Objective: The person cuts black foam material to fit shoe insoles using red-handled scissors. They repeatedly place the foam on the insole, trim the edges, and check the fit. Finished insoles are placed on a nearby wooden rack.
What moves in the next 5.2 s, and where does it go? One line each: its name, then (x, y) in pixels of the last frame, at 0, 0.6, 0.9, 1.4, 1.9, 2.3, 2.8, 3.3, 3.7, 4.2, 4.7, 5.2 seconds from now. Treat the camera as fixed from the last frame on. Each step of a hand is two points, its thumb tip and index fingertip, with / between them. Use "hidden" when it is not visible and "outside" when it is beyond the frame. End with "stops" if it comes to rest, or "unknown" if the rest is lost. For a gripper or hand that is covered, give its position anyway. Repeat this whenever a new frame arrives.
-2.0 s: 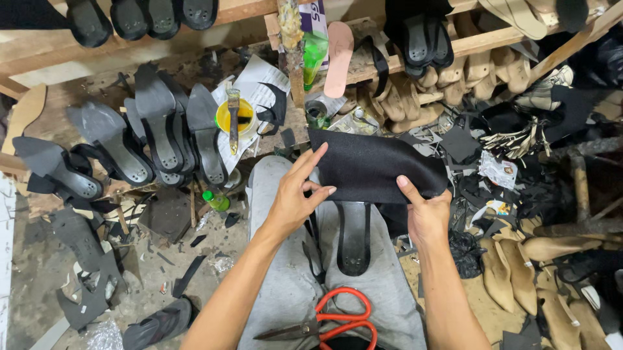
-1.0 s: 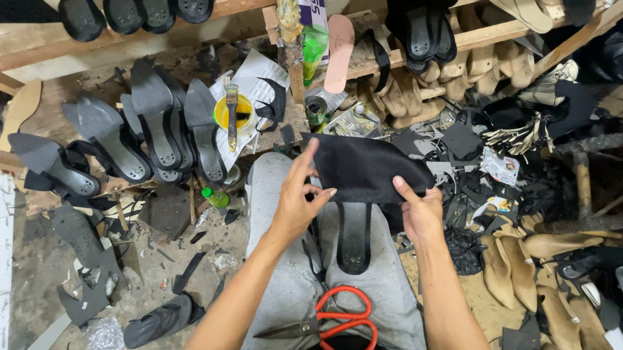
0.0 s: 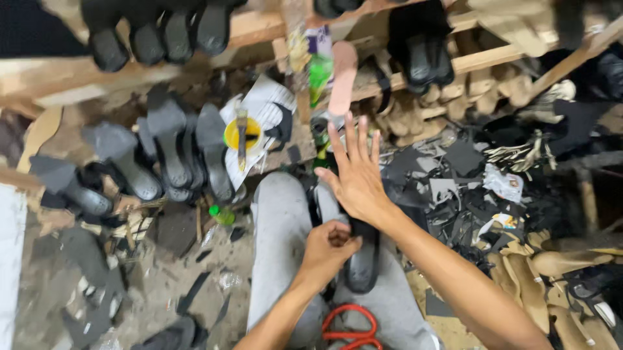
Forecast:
black foam sheet: (351, 189) (346, 192) (337, 189) (336, 182) (332, 188) (332, 188) (332, 186) (335, 182) (361, 186) (359, 183) (364, 186) (363, 189)
black-edged grey insole: (362, 255) (355, 262) (356, 259) (358, 259) (353, 259) (348, 259) (346, 258) (342, 253) (357, 262) (368, 271) (358, 268) (354, 264)
left hand: (359, 241)/(351, 236) (350, 248)/(343, 245) (352, 246)/(345, 242) (345, 204)/(337, 204) (320, 200)/(328, 206) (327, 207)/(330, 209) (332, 217)/(329, 214) (331, 219)/(319, 209) (334, 220)/(332, 219) (334, 216)/(338, 212) (346, 226)/(347, 225) (334, 220)/(336, 224)
right hand: (318, 169)/(333, 119) (352, 147)/(403, 93) (339, 158)/(355, 120) (347, 167)/(358, 134) (342, 167)/(355, 134) (345, 166)/(360, 133) (343, 166)/(359, 133) (372, 241)/(365, 230) (366, 219)/(361, 229) (369, 222)/(352, 238) (370, 227)/(362, 227) (369, 227)/(369, 208)

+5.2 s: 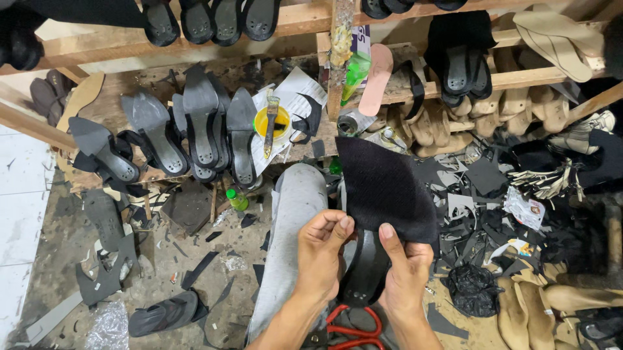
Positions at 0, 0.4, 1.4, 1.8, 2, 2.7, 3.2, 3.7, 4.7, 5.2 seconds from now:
black foam sheet: (384, 192) (379, 178) (379, 189) (363, 175) (403, 207) (369, 197) (377, 197) (378, 197) (380, 195) (374, 193)
black-edged grey insole: (367, 262) (372, 273) (365, 248) (362, 264) (373, 274) (358, 270) (358, 265) (358, 264) (357, 269) (360, 274)
left hand: (350, 218)/(351, 222) (349, 216)/(350, 218) (338, 214)/(340, 217) (340, 214)/(340, 222) (345, 218)/(349, 224) (352, 219)/(343, 229) (328, 216)/(338, 210) (336, 212)/(338, 215) (341, 220)/(340, 222) (342, 222)/(341, 220)
right hand: (385, 229)/(387, 210) (386, 228)/(366, 233) (412, 221)/(402, 215) (401, 218)/(375, 224) (385, 220)/(370, 223) (373, 221)/(378, 216) (364, 225)/(387, 196) (369, 220)/(386, 200) (375, 229)/(384, 215) (370, 227)/(376, 208)

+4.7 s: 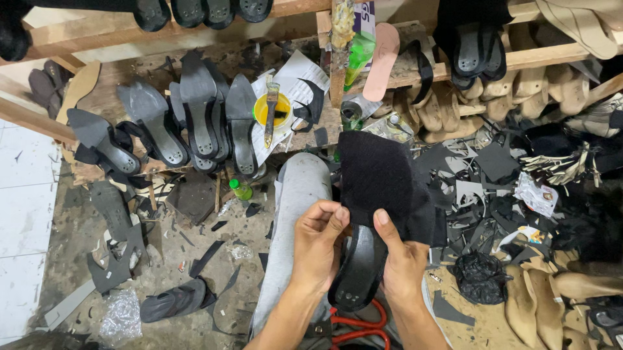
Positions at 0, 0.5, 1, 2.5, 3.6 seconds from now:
black foam sheet: (385, 185) (378, 183) (376, 193) (380, 176) (351, 177)
black-edged grey insole: (361, 261) (363, 266) (360, 264) (366, 254) (333, 250)
red-handled scissors: (341, 330) (341, 330) (341, 330) (341, 330) (387, 287)
left hand: (344, 211)/(344, 213) (345, 213)/(344, 211) (357, 216)/(343, 214) (372, 218)/(372, 203) (336, 199)/(334, 192)
right hand: (379, 220)/(389, 206) (374, 219)/(381, 199) (372, 220)/(383, 201) (418, 207)/(415, 192) (409, 287)/(361, 286)

